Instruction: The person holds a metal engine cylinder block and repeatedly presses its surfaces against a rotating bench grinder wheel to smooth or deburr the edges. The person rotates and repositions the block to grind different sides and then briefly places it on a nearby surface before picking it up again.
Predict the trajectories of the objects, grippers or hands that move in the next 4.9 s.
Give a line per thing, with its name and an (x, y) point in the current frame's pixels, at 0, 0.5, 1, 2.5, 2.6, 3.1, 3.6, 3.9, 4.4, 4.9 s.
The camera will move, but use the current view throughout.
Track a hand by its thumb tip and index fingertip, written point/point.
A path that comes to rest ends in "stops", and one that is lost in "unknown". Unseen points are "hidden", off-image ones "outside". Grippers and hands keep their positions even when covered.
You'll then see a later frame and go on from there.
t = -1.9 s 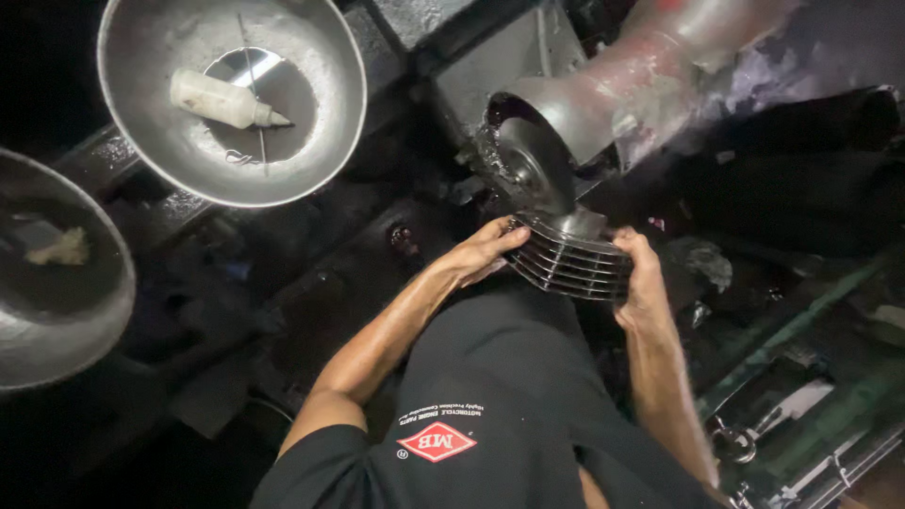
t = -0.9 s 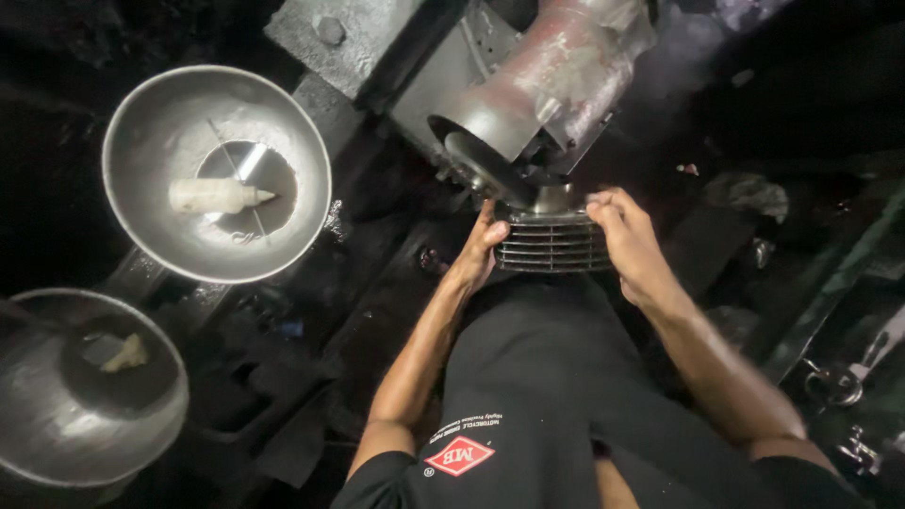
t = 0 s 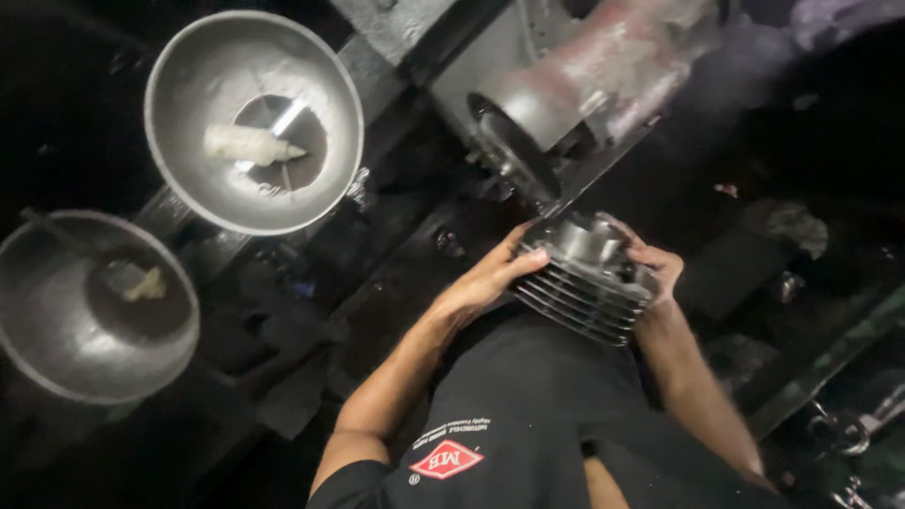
large finned engine cylinder block: (585, 283) (578, 241) (546, 248) (552, 262) (552, 249) (569, 274) (530, 247) (553, 246) (596, 303) (527, 250)
left hand: (540, 257)/(544, 228) (521, 209)/(553, 214) (488, 227)/(519, 215) (550, 281)/(500, 213) (539, 264)/(491, 212) (492, 234)/(562, 232) (526, 280)/(463, 211) (493, 251)/(497, 207) (519, 260)/(535, 232) (526, 259)/(473, 208)
right hand: (632, 245)/(595, 214) (623, 211)/(599, 200) (575, 208)/(558, 204) (567, 211)/(546, 210) (569, 202)/(542, 211) (687, 251)/(645, 223) (572, 201)/(543, 196) (605, 204)/(574, 212) (637, 255)/(599, 252) (555, 198)/(530, 210)

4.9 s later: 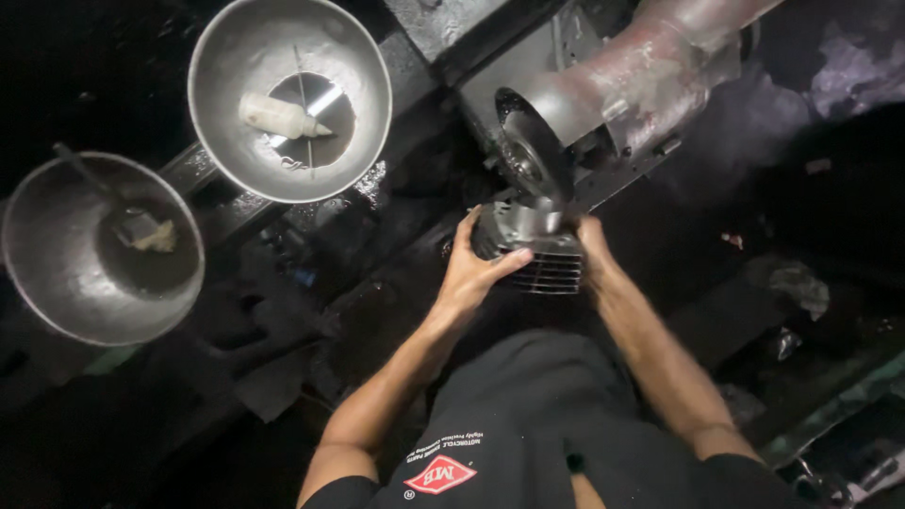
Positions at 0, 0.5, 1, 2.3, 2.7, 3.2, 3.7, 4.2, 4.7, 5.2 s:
large finned engine cylinder block: (530, 252) (557, 264) (552, 277) (619, 250) (577, 243) (592, 249) (545, 237) (600, 250) (530, 237) (591, 288)
left hand: (528, 255)/(483, 203) (489, 218)/(546, 240) (522, 276)/(508, 222) (561, 246)/(583, 224) (526, 235)/(562, 232) (547, 240)/(558, 223) (509, 245)/(524, 234) (547, 235)/(571, 223) (490, 234)/(508, 230) (553, 300)/(571, 228)
right hand: (563, 207)/(538, 216) (661, 265)/(649, 228) (594, 233)/(569, 224) (676, 256)/(644, 224) (619, 223)/(600, 213) (652, 241)/(616, 219) (596, 210)/(569, 208) (650, 250)/(625, 224) (575, 214)/(549, 212) (648, 247)/(611, 253)

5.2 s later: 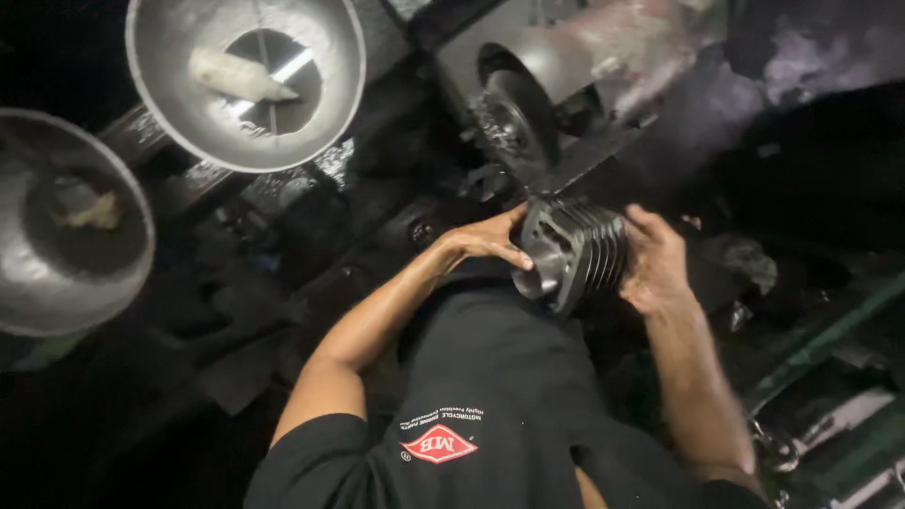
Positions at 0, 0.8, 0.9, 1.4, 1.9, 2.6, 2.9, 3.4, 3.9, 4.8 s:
large finned engine cylinder block: (571, 256) (565, 211) (530, 214) (538, 250) (579, 212) (562, 251) (594, 232) (533, 226) (524, 251) (536, 213)
left hand: (532, 271)/(550, 198) (529, 214)/(542, 212) (501, 214)/(513, 218) (472, 249)/(473, 197) (537, 206)/(554, 188) (517, 267)/(540, 192) (546, 219)/(562, 198) (487, 209)/(506, 215) (453, 216)/(510, 219) (501, 194)/(514, 184)
right hand: (630, 212)/(594, 218) (623, 222)/(597, 194) (589, 214)/(563, 197) (606, 231)/(573, 225) (648, 203)/(610, 184) (601, 204)/(569, 212) (684, 216)/(631, 192) (597, 190)/(550, 184) (498, 309)/(502, 246) (578, 197)/(555, 191)

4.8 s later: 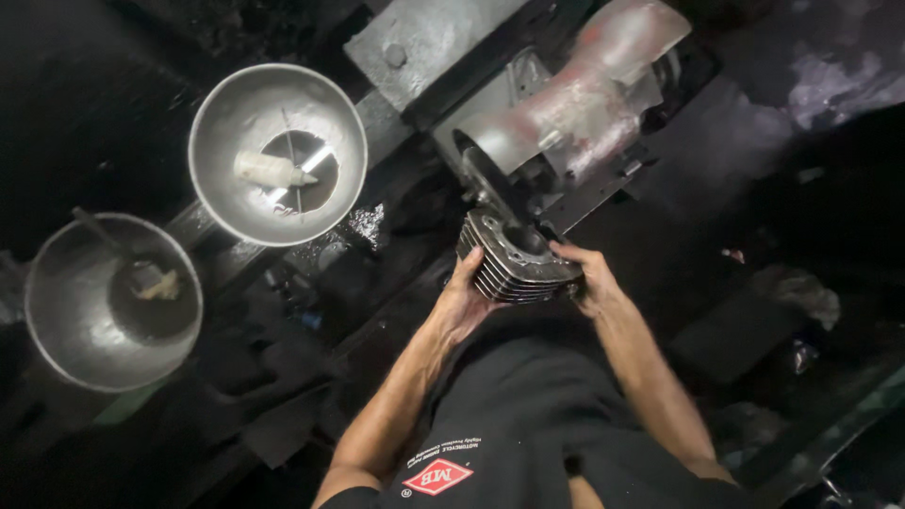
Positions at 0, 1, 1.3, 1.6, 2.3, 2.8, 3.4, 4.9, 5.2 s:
large finned engine cylinder block: (518, 263) (568, 312) (508, 269) (529, 267) (638, 312) (516, 278) (544, 265) (509, 256) (541, 268)
left hand: (476, 248)/(495, 238) (516, 346)/(532, 285) (469, 272)/(465, 245) (492, 260)/(488, 240) (572, 349)/(607, 250) (464, 282)/(472, 258) (490, 252)/(504, 240) (477, 254)/(458, 221) (508, 248)/(498, 228)
right hand: (558, 245)/(538, 241) (628, 272)/(572, 254) (555, 234)/(523, 231) (571, 239)/(531, 237) (708, 362)/(683, 312) (567, 244)/(534, 244) (590, 241)/(552, 239) (549, 205)/(501, 203) (580, 241)/(544, 234)

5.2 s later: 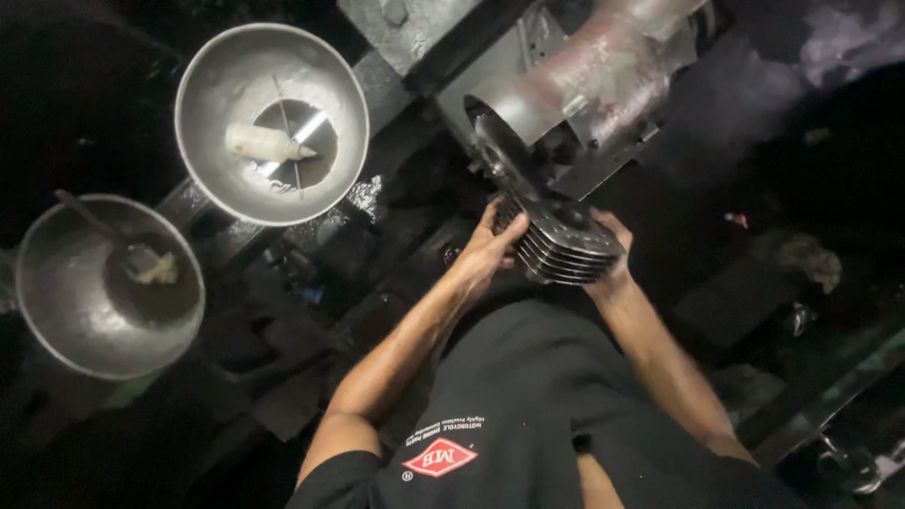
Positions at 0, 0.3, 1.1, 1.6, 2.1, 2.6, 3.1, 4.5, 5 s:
large finned engine cylinder block: (559, 240) (645, 275) (698, 409) (794, 484) outside outside hidden (853, 434) (853, 434)
small finned cylinder block with round side port: hidden hidden hidden hidden hidden outside outside (538, 315) (567, 248)
left hand: (525, 220)/(511, 199) (600, 278)/(592, 217) (632, 410)/(691, 330) (722, 455)/(791, 428) outside (655, 399)/(652, 360) (603, 396)/(580, 364) (495, 300)/(512, 282) (539, 239)/(538, 217)
right hand: (600, 211)/(561, 205) (707, 275)/(680, 242) (716, 486)/outside outside/(868, 500) outside (897, 433)/outside outside (576, 318)/(564, 302) (623, 229)/(607, 241)

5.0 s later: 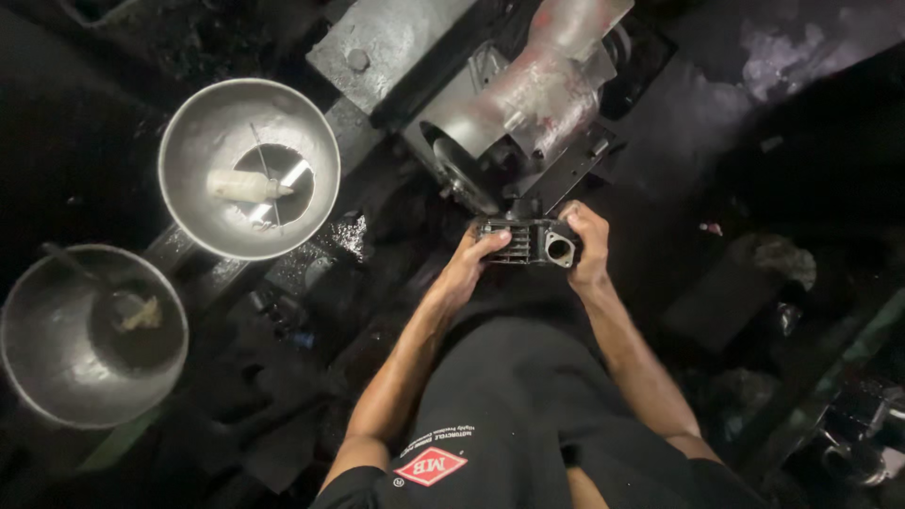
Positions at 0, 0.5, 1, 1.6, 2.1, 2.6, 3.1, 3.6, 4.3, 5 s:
small finned cylinder block with round side port: (527, 240) (515, 238) (510, 232) (466, 262) (489, 251) (488, 235) (497, 287) (529, 250) (505, 258) (510, 238)
left hand: (503, 238)/(503, 221) (498, 241)/(495, 217) (488, 229)/(498, 210) (454, 245)/(470, 231) (483, 238)/(501, 235) (484, 224)/(508, 224) (464, 263)/(494, 251) (498, 231)/(504, 220) (475, 238)/(486, 228) (484, 220)/(503, 222)
right hand: (578, 218)/(566, 233) (564, 216)/(552, 223) (549, 211)/(551, 221) (502, 244)/(508, 256) (534, 231)/(532, 251) (533, 210)/(527, 217) (555, 246)/(527, 241) (556, 219)/(526, 209) (535, 231)/(513, 217) (552, 202)/(529, 213)

